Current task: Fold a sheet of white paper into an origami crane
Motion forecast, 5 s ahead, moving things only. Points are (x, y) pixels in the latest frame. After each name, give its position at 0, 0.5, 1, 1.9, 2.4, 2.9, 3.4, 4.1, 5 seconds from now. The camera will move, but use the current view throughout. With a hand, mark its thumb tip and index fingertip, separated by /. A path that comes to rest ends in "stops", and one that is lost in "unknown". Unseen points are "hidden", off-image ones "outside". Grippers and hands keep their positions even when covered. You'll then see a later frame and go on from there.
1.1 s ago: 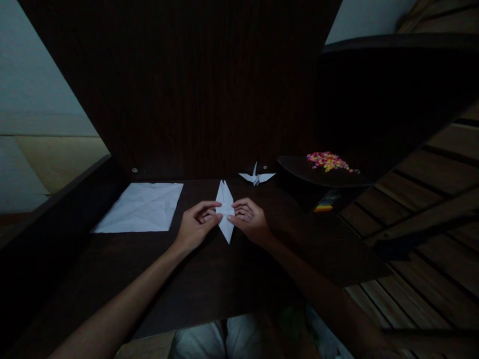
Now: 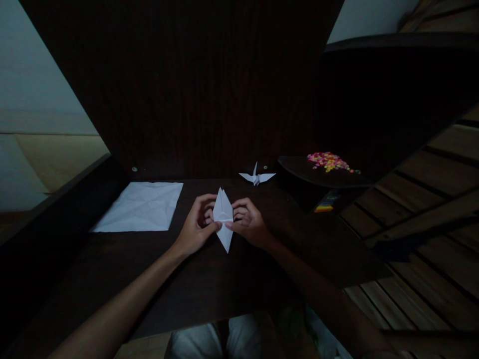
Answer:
partly folded white paper crane: (224, 217) (223, 214) (225, 209) (226, 211) (229, 204) (226, 206) (227, 208) (223, 216) (223, 219)
left hand: (223, 223)/(216, 199) (224, 223)/(214, 189) (223, 217)/(222, 207) (222, 219)/(220, 215) (230, 217)/(233, 216) (231, 221)/(231, 230) (230, 222)/(231, 230) (223, 214)/(221, 225) (224, 217)/(223, 226)
right hand: (227, 226)/(232, 210) (225, 226)/(226, 209) (226, 219)/(227, 209) (230, 217)/(227, 210) (233, 209)/(231, 210) (230, 212)/(230, 215) (231, 212)/(232, 220) (228, 217)/(231, 226) (225, 219)/(233, 230)

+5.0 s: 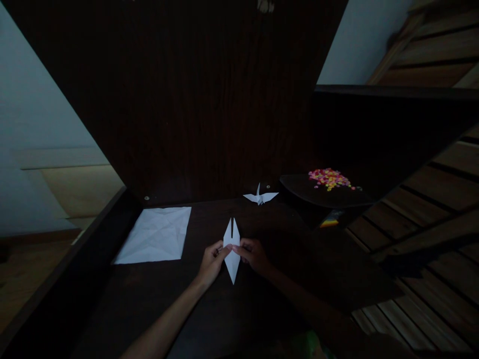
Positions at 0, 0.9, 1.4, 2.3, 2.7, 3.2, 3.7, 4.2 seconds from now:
partly folded white paper crane: (232, 246) (232, 248) (238, 250) (232, 261) (230, 262) (228, 269) (226, 260) (227, 261)
left hand: (232, 246)/(232, 253) (235, 249)/(232, 252) (231, 248)/(233, 251) (232, 248)/(230, 252) (234, 250)/(233, 251) (238, 260)/(236, 249) (234, 249)/(229, 236) (235, 250)/(231, 252)
right hand: (234, 247)/(242, 257) (238, 246)/(242, 252) (237, 244)/(235, 247) (236, 255)/(240, 257) (238, 245)/(238, 245) (238, 247)/(234, 237) (233, 256)/(236, 254) (233, 254)/(235, 255)

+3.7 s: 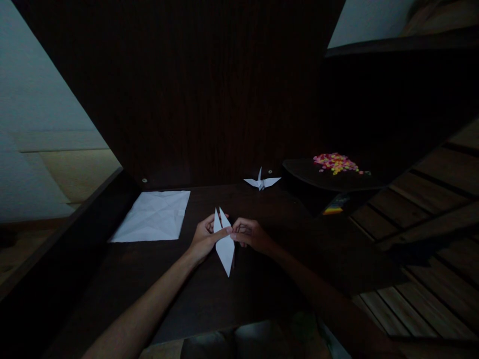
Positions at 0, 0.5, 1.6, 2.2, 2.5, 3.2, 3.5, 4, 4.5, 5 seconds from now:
partly folded white paper crane: (224, 240) (225, 241) (230, 231) (228, 234) (228, 245) (225, 251) (226, 247) (224, 246) (223, 241) (221, 238)
left hand: (232, 229)/(228, 218) (234, 230)/(230, 233) (240, 239)/(233, 225) (237, 232)/(237, 233) (238, 244)/(239, 243) (233, 252)/(237, 249) (239, 244)/(236, 243) (238, 238)/(234, 237) (235, 231)/(231, 232) (230, 224)/(227, 225)
right hand: (231, 236)/(235, 235) (231, 235)/(234, 236) (237, 225)/(240, 229) (236, 223)/(240, 230) (239, 223)/(237, 219) (241, 232)/(239, 227) (239, 233)/(241, 229) (237, 232)/(237, 231) (237, 231)/(233, 229) (236, 224)/(235, 223)

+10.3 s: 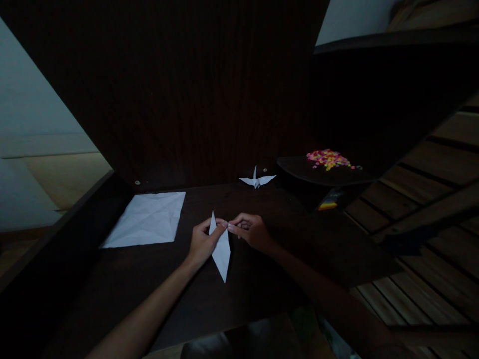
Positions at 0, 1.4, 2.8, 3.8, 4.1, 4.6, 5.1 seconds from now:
partly folded white paper crane: (220, 245) (221, 247) (216, 236) (220, 215) (215, 215) (222, 217) (225, 218)
left hand: (227, 224)/(226, 227) (226, 226)/(227, 230) (209, 211)/(214, 214) (220, 217)/(216, 221) (217, 217)/(214, 216) (223, 221)/(221, 222) (225, 223)/(225, 224)
right hand: (228, 230)/(231, 227) (229, 227)/(229, 229) (209, 218)/(208, 214) (222, 217)/(226, 218) (233, 213)/(228, 214) (224, 215)/(227, 215) (226, 214)/(228, 218)

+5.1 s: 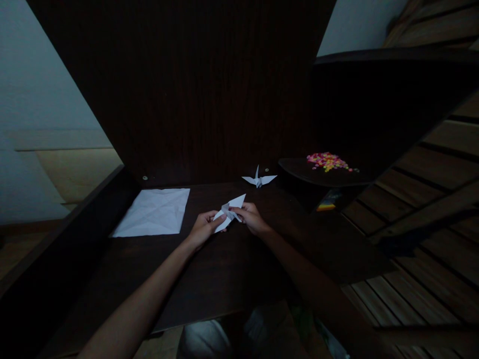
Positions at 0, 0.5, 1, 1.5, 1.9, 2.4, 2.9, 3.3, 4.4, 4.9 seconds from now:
left hand: (228, 216)/(228, 219) (229, 218)/(228, 221) (229, 219)/(228, 222) (229, 219)/(228, 219) (230, 227)/(228, 226) (230, 228)/(228, 228) (229, 226)/(228, 225) (230, 225)/(227, 225) (228, 223)/(227, 223) (231, 227)/(230, 229)
right hand: (229, 209)/(231, 213) (233, 206)/(236, 211) (234, 204)/(238, 210) (232, 209)/(233, 212) (234, 211)/(233, 213) (237, 209)/(239, 216) (239, 206)/(240, 212) (240, 205)/(243, 211) (238, 206)/(240, 210) (232, 212)/(237, 219)

